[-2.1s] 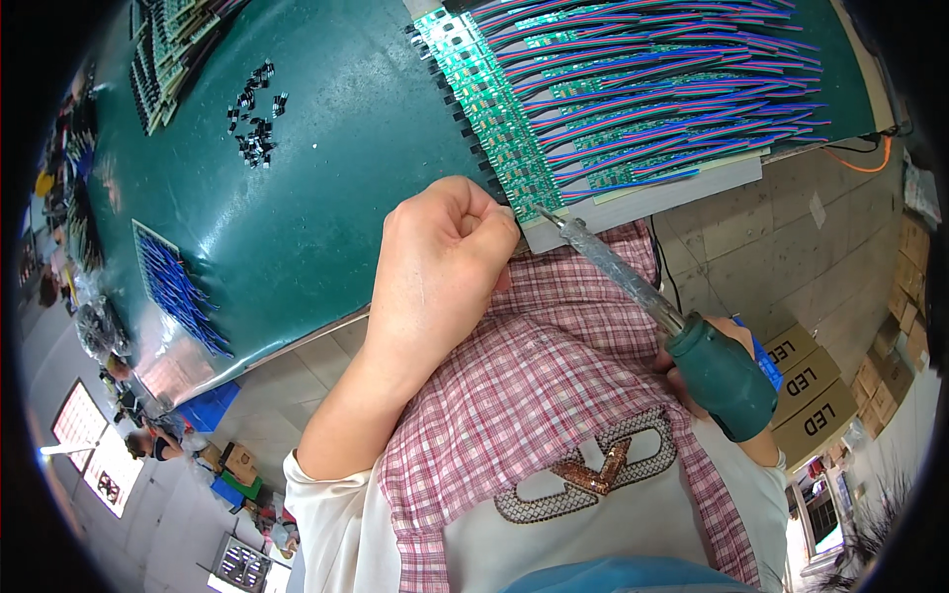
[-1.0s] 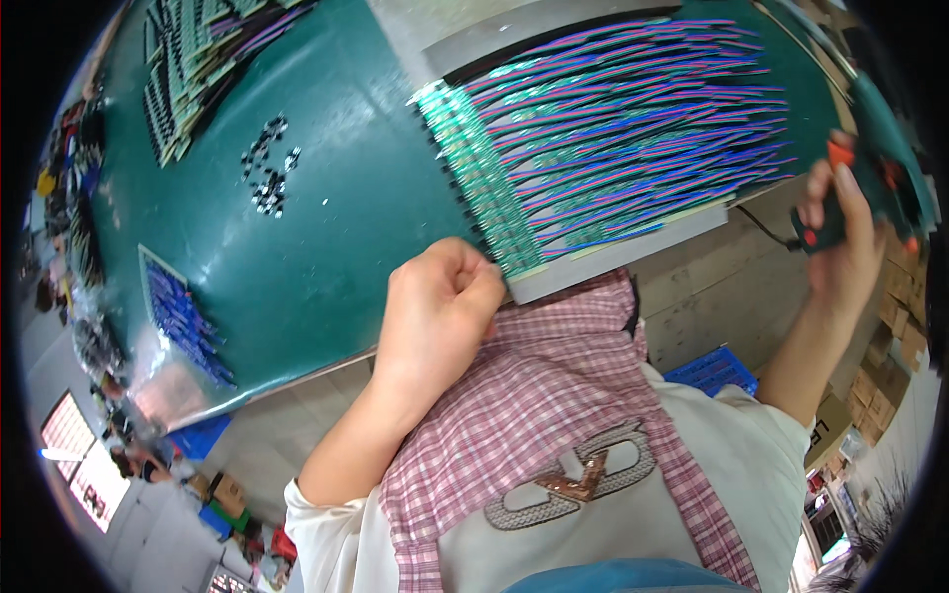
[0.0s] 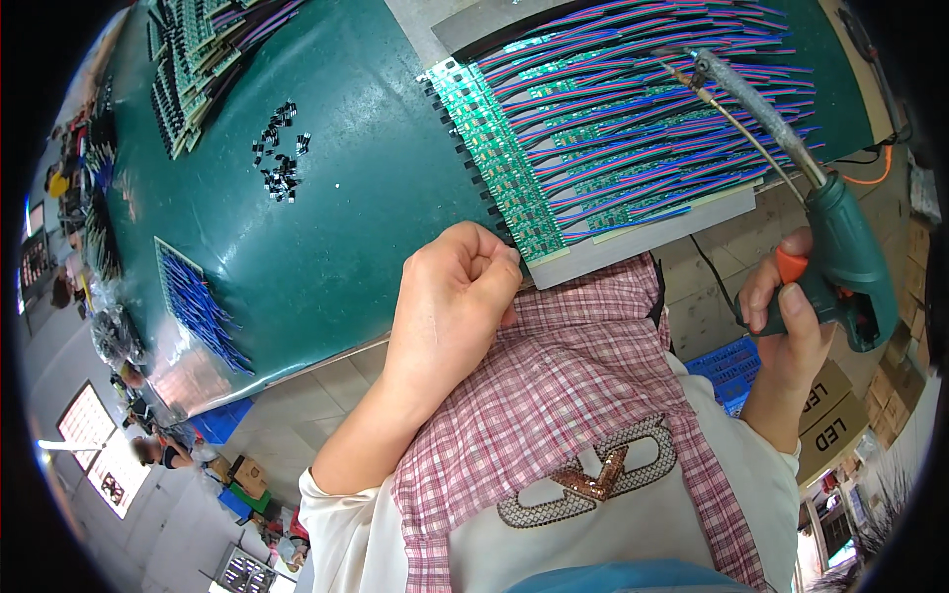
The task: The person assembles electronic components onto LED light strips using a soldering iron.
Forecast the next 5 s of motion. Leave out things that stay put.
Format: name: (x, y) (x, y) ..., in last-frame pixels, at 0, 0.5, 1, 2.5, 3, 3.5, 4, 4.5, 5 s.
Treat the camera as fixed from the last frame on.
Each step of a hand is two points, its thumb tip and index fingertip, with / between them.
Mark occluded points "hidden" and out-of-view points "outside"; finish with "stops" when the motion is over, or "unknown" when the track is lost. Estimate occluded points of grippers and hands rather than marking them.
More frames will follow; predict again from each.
green soldering gun: (838, 230) (814, 252) (735, 339) (720, 373) (718, 374) (770, 307) (731, 326) (726, 376) (732, 374)
left hand: (510, 248)/(511, 268) (415, 261)/(425, 221) (491, 264)/(496, 254) (503, 262)/(498, 257) (503, 270)/(498, 259) (465, 242)/(458, 204) (510, 268)/(496, 250) (512, 264)/(503, 260) (512, 264)/(500, 261)
right hand: (792, 292)/(786, 228) (771, 321)/(759, 252) (686, 391)/(686, 324) (668, 389)/(670, 367) (677, 388)/(672, 363) (708, 366)/(693, 308) (671, 371)/(669, 327) (671, 391)/(682, 360) (672, 389)/(678, 369)

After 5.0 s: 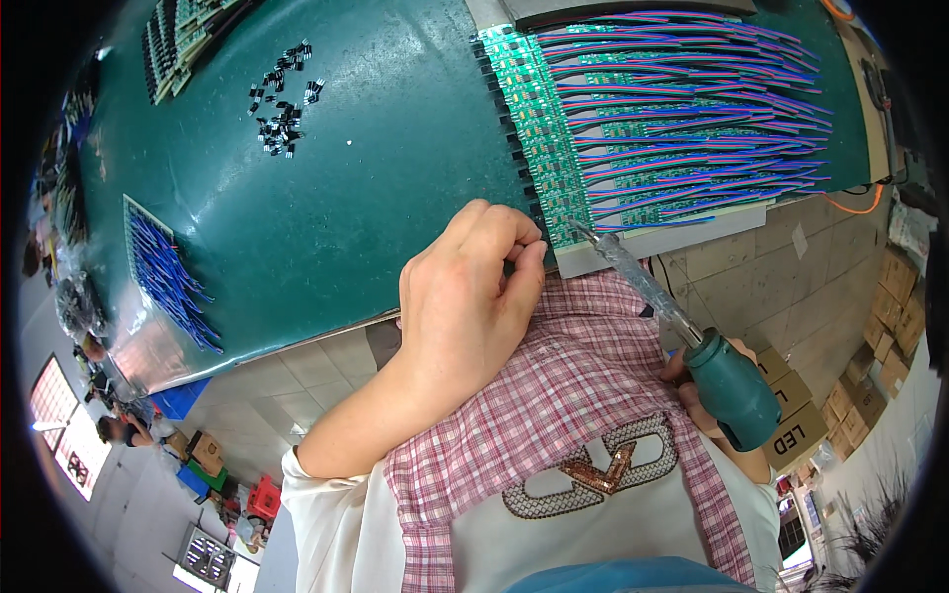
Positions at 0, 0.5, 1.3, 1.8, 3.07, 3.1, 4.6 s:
green soldering gun: (724, 377) (741, 351) (789, 259) (819, 236) (577, 20) (585, 23) (901, 282)
wired circuit board with black components: (547, 133) (543, 135) (438, 153) hidden outside stops
stack of wired circuit boards: (675, 119) (675, 119) (676, 154) (678, 144) (655, 175) (654, 173) (635, 158)
left hand: (532, 250)/(523, 247) (492, 222)/(495, 199) (408, 221)/(400, 196) unknown
right hand: (666, 387)/(673, 368) (683, 379)/(685, 333) (742, 319)/(723, 259) (774, 293)/(761, 236) (655, 33)/outside (661, 35)/outside (857, 285)/(881, 260)

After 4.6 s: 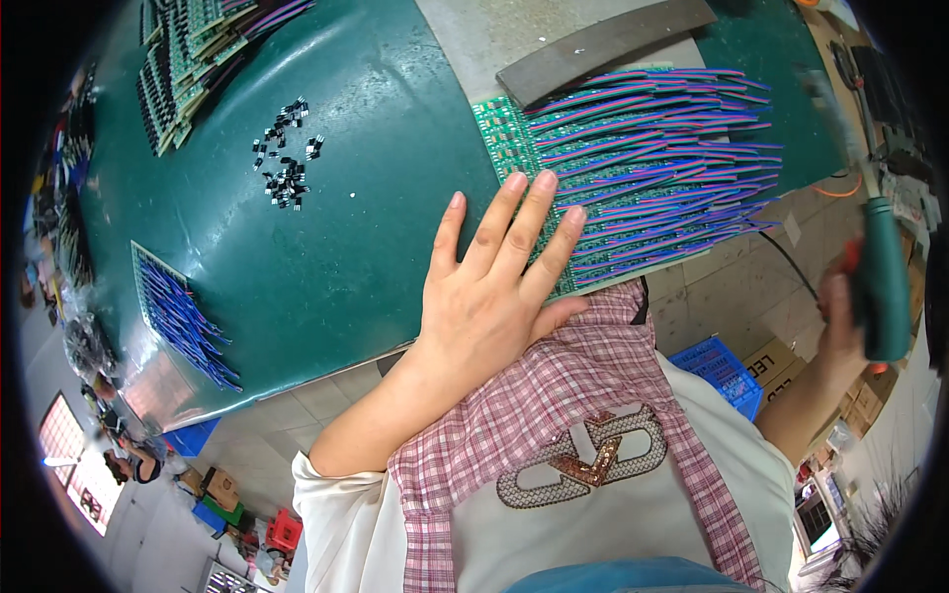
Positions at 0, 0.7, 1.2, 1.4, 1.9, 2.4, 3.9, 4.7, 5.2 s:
green soldering gun: (882, 259) (873, 296) (765, 249) (766, 240) (766, 228) (752, 297) (853, 141) stops
stack of wired circuit boards: (611, 181) (616, 182) (607, 185) (605, 184) (612, 179) (639, 170) stops
left hand: (574, 309)/(579, 215) (570, 292)/(568, 205) (566, 294)/(566, 209) (561, 291)/(562, 211) (568, 295)/(564, 205) (539, 294)/(546, 246) (339, 258)/(326, 218) (330, 253)/(318, 223) (335, 238)/(311, 213)
right hand: (838, 270)/(861, 241) (841, 345)/(832, 284) (725, 312)/(702, 249) (721, 300)/(698, 237) (726, 287)/(701, 225) (687, 357)/(682, 277) (860, 143)/(840, 126) (878, 112)/(874, 99) unknown

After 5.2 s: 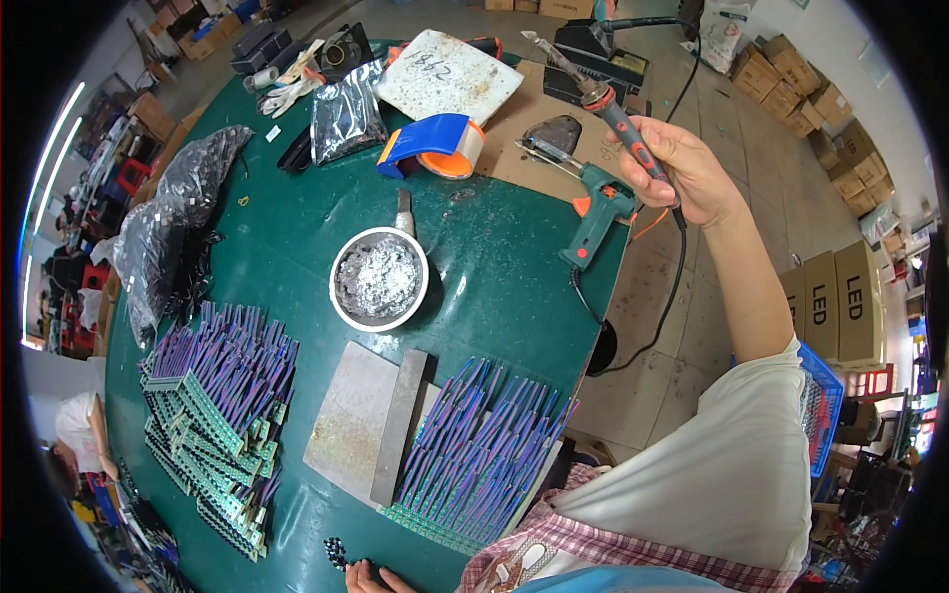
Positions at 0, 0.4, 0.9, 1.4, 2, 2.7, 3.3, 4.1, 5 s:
black and red soldering iron: (623, 127) (593, 119) hidden hidden hidden hidden hidden hidden hidden
anti-static bag of components: (347, 116) (347, 116) (341, 118) (293, 117) (354, 526) (354, 548) (347, 573) (330, 586) outside
left hand: (382, 567)/(362, 560) (389, 574)/(372, 565) (396, 573)/(380, 566) (401, 569)/(380, 562) (391, 553)/(405, 514) (371, 570)/(368, 533) outside/(335, 588) outside outside
right hand: (652, 129)/(614, 142) (603, 134)/(598, 112) (356, 100)/(370, 71) (308, 113)/(314, 105) (327, 544)/(342, 518) (353, 554)/(330, 534) (304, 562)/(252, 534) (309, 548)/(302, 543) outside

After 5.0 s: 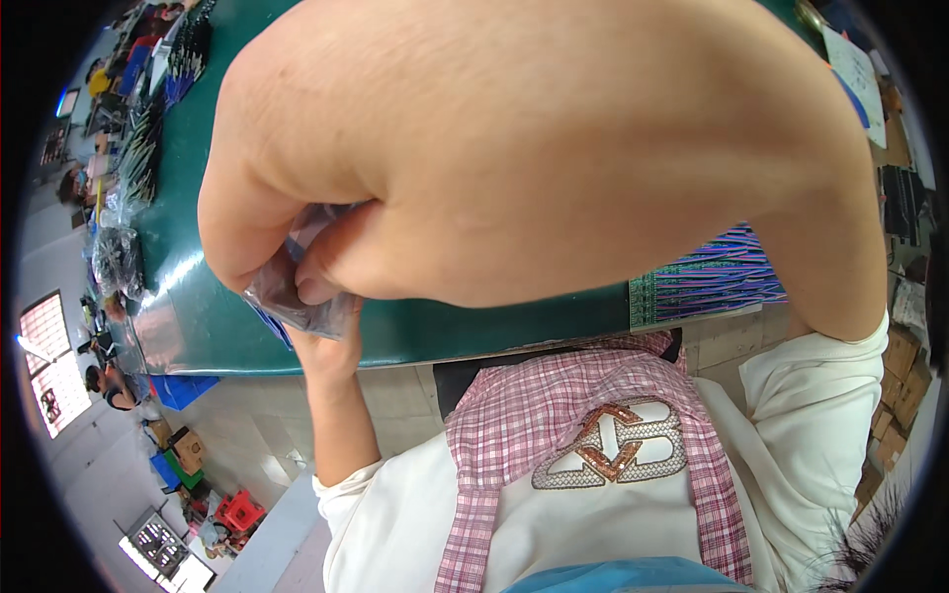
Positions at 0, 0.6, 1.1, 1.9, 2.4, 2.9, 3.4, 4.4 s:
green soldering gun: (852, 243) (852, 243) (852, 243) (852, 243) (852, 243) (852, 243) (859, 239) (892, 293)
anti-static bag of components: (304, 285) (476, 122) (664, 40) (824, 24) (816, 33) (828, 45) stops
pile of small black components: (464, 182) (464, 182) (464, 182) (464, 182) (464, 182) (482, 191) (520, 213) (507, 197)
left hand: (345, 283)/(322, 248) (389, 242)/(400, 177) (585, 41)/outside (334, 219)/(334, 206) (381, 128)/(376, 99) (513, 164)/(527, 111) (526, 231)/(541, 187) (462, 197)/(467, 178)
right hand: (527, 197)/(474, 190) (760, 82)/(668, 47) (797, 54)/(781, 19) (831, 24)/(832, 28) unknown

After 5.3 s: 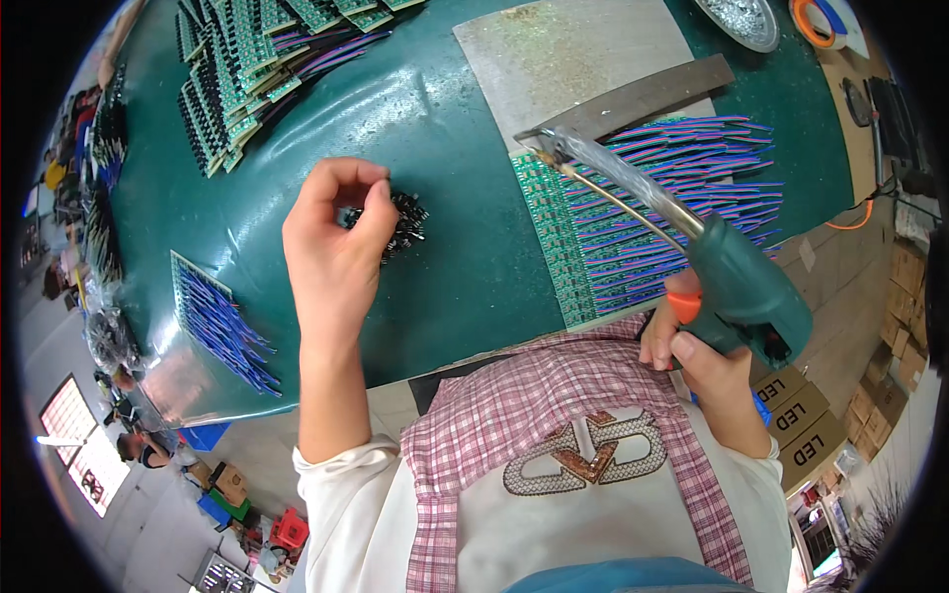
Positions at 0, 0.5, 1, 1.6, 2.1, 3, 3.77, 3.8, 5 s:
green soldering gun: (735, 276) (632, 240) (624, 250) (703, 312) (698, 323) (684, 333) (687, 339) (690, 339) (682, 338)
single small black component: (387, 178) (562, 296) (570, 312) (516, 170) stops
left hand: (381, 185)/(378, 186) (552, 298)/(550, 278) (554, 324)/(556, 312) (510, 167)/(512, 186) (508, 167)/(510, 186) stops
right hand: (670, 344)/(662, 269) (574, 316)/(579, 243) (574, 326)/(569, 280) (632, 340)/(637, 328) (620, 352)/(632, 321) (620, 363)/(629, 314) (619, 360)/(634, 310) (619, 359)/(634, 311) (618, 364)/(627, 321)

